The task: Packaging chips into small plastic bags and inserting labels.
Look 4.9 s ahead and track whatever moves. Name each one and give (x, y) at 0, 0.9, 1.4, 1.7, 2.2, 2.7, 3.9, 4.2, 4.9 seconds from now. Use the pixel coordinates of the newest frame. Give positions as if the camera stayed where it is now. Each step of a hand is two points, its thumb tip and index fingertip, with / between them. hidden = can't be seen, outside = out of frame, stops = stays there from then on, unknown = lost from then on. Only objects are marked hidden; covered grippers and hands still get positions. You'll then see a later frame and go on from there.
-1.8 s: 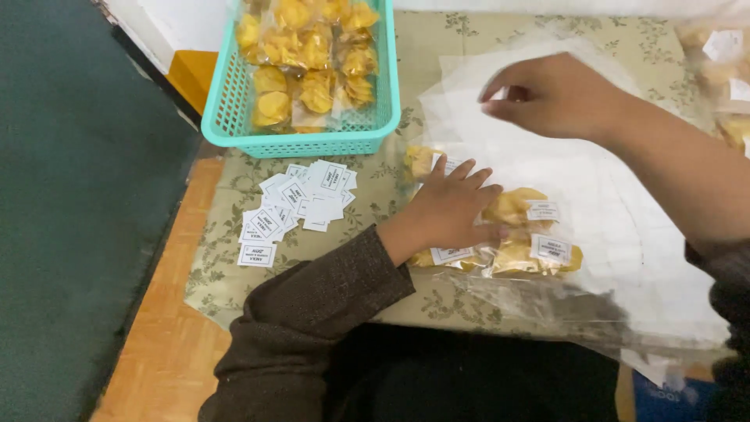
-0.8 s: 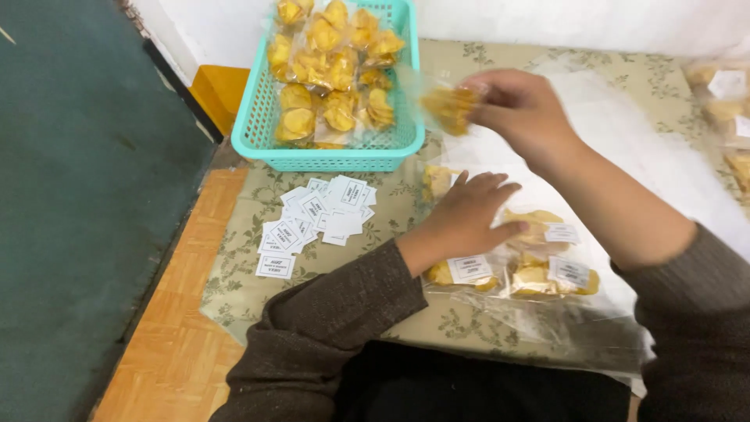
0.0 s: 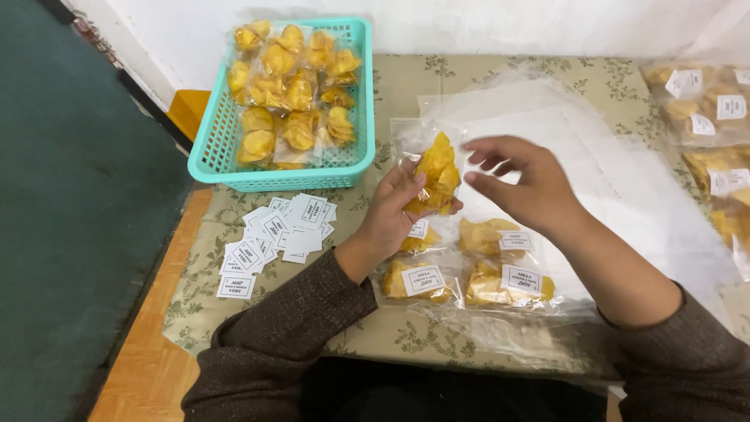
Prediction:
small clear bag of chips: (435, 171) (473, 196) (471, 191) (463, 182) (458, 370) (422, 375) (469, 191) (461, 189) (448, 183)
white printed paper label: (311, 211) (311, 211) (311, 211) (311, 211) (311, 211) (313, 223) (535, 147) (493, 178) (468, 175)
left hand: (421, 172)/(435, 162) (462, 210)/(461, 195) (461, 202)/(448, 206) (457, 201)/(452, 191) (481, 395)/(500, 358) (466, 396)/(483, 360) (457, 210)/(446, 197) (455, 207)/(444, 194) (447, 199)/(441, 185)
right hand: (469, 180)/(468, 149) (562, 116)/(563, 80) (573, 108)/(579, 107) (651, 62)/(653, 63) (347, 237)/(341, 223) (312, 210)/(322, 211) (578, 94)/(550, 120) (526, 178)/(508, 168) (485, 165)/(487, 160)

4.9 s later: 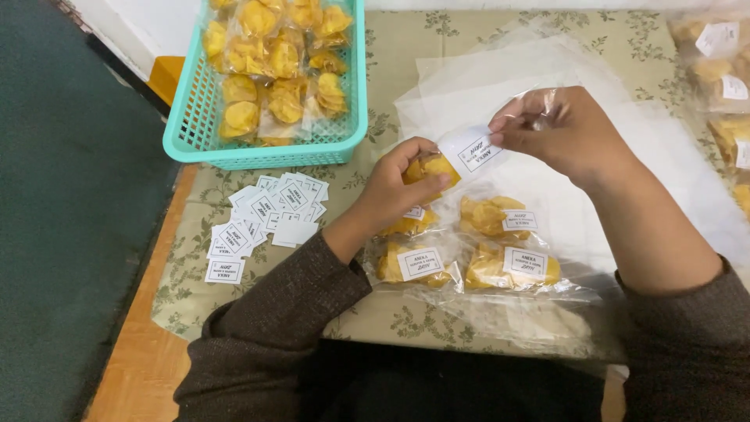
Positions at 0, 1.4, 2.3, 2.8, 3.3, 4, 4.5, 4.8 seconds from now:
small clear bag of chips: (448, 162) (446, 166) (443, 178) (454, 165) (443, 178) (456, 166) (463, 162) (463, 158)
white printed paper label: (471, 151) (456, 150) (448, 168) (451, 164) (443, 176) (472, 156) (483, 152) (482, 151)
left hand: (447, 179)/(440, 162) (439, 163)/(440, 146) (440, 158)/(414, 184) (413, 137)/(429, 139) (419, 142)/(427, 153) (446, 182)/(433, 120) (443, 170)/(427, 128) (444, 168)/(434, 141)
right hand: (490, 140)/(492, 133) (479, 142)/(473, 125) (604, 37)/(610, 36) (479, 131)/(473, 136) (476, 133)/(472, 137) (487, 133)/(487, 128) (478, 143)/(476, 125) (477, 137)/(477, 133)

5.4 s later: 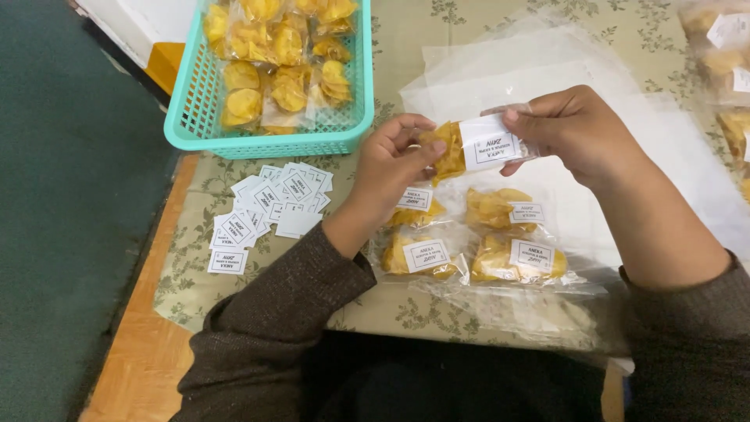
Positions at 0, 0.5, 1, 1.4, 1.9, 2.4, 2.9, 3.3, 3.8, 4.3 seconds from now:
small clear bag of chips: (469, 147) (473, 149) (657, 117) (669, 130) (706, 128) (570, 181) (516, 164) (503, 170) stops
white printed paper label: (490, 143) (496, 147) (689, 123) (692, 132) (739, 129) (586, 182) (540, 161) (518, 166) stops
large clear bag of chip packets: (475, 232) (475, 232) (475, 232) (475, 232) (491, 227) (498, 225) (482, 214) stops
left hand: (444, 145)/(433, 130) (444, 146)/(432, 133) (547, 126)/(542, 100) (592, 209)/(602, 213) (610, 193)/(611, 193) (643, 161)/(647, 175) (509, 195)/(522, 144) (504, 221)/(505, 160) (517, 221)/(508, 154) (553, 177)/(531, 156)
right hand: (503, 121)/(488, 125) (499, 130)/(481, 113) (707, 112)/(711, 118) (713, 129)/(695, 123) outside/(743, 123) (600, 169)/(580, 166) (546, 177)/(553, 154) (555, 166)/(550, 152) (620, 144)/(598, 167) (625, 286)/(630, 330)

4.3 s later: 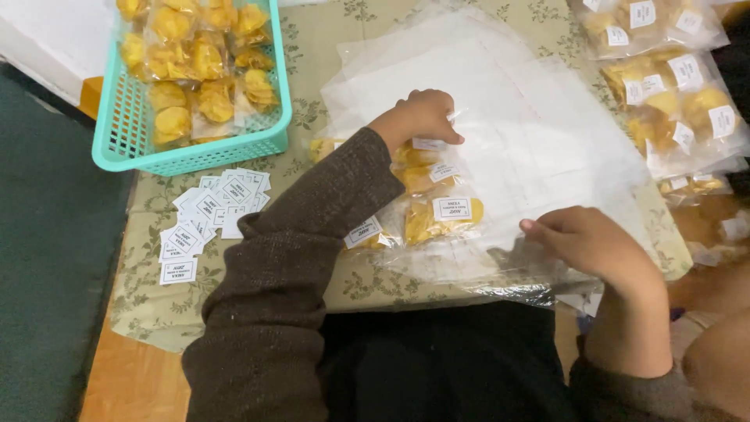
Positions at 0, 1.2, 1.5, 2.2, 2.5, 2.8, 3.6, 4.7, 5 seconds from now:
small clear bag of chips: (420, 150) (381, 66) (376, 113) (363, 226) stops
white printed paper label: (429, 143) (390, 56) hidden hidden hidden hidden hidden hidden hidden
large clear bag of chip packets: (420, 193) (428, 97) (409, 175) (414, 213) (412, 215) (417, 215) (415, 210) (413, 206) (402, 214)
left hand: (463, 143)/(442, 128) (418, 40)/(404, 27) (366, 224)/(366, 203) (350, 304)/(380, 244) (389, 314)/(406, 250) (316, 269)/(369, 250) (357, 285)/(354, 280) (355, 264)/(359, 249) (348, 281)/(355, 250)
right hand: (522, 223)/(534, 260) (498, 81)/(536, 108) (472, 201)/(471, 166) (471, 288)/(445, 251) (460, 306)/(429, 255) (505, 281)/(461, 269) (503, 277)/(497, 266) (497, 234)/(494, 235) (443, 270)/(472, 221)

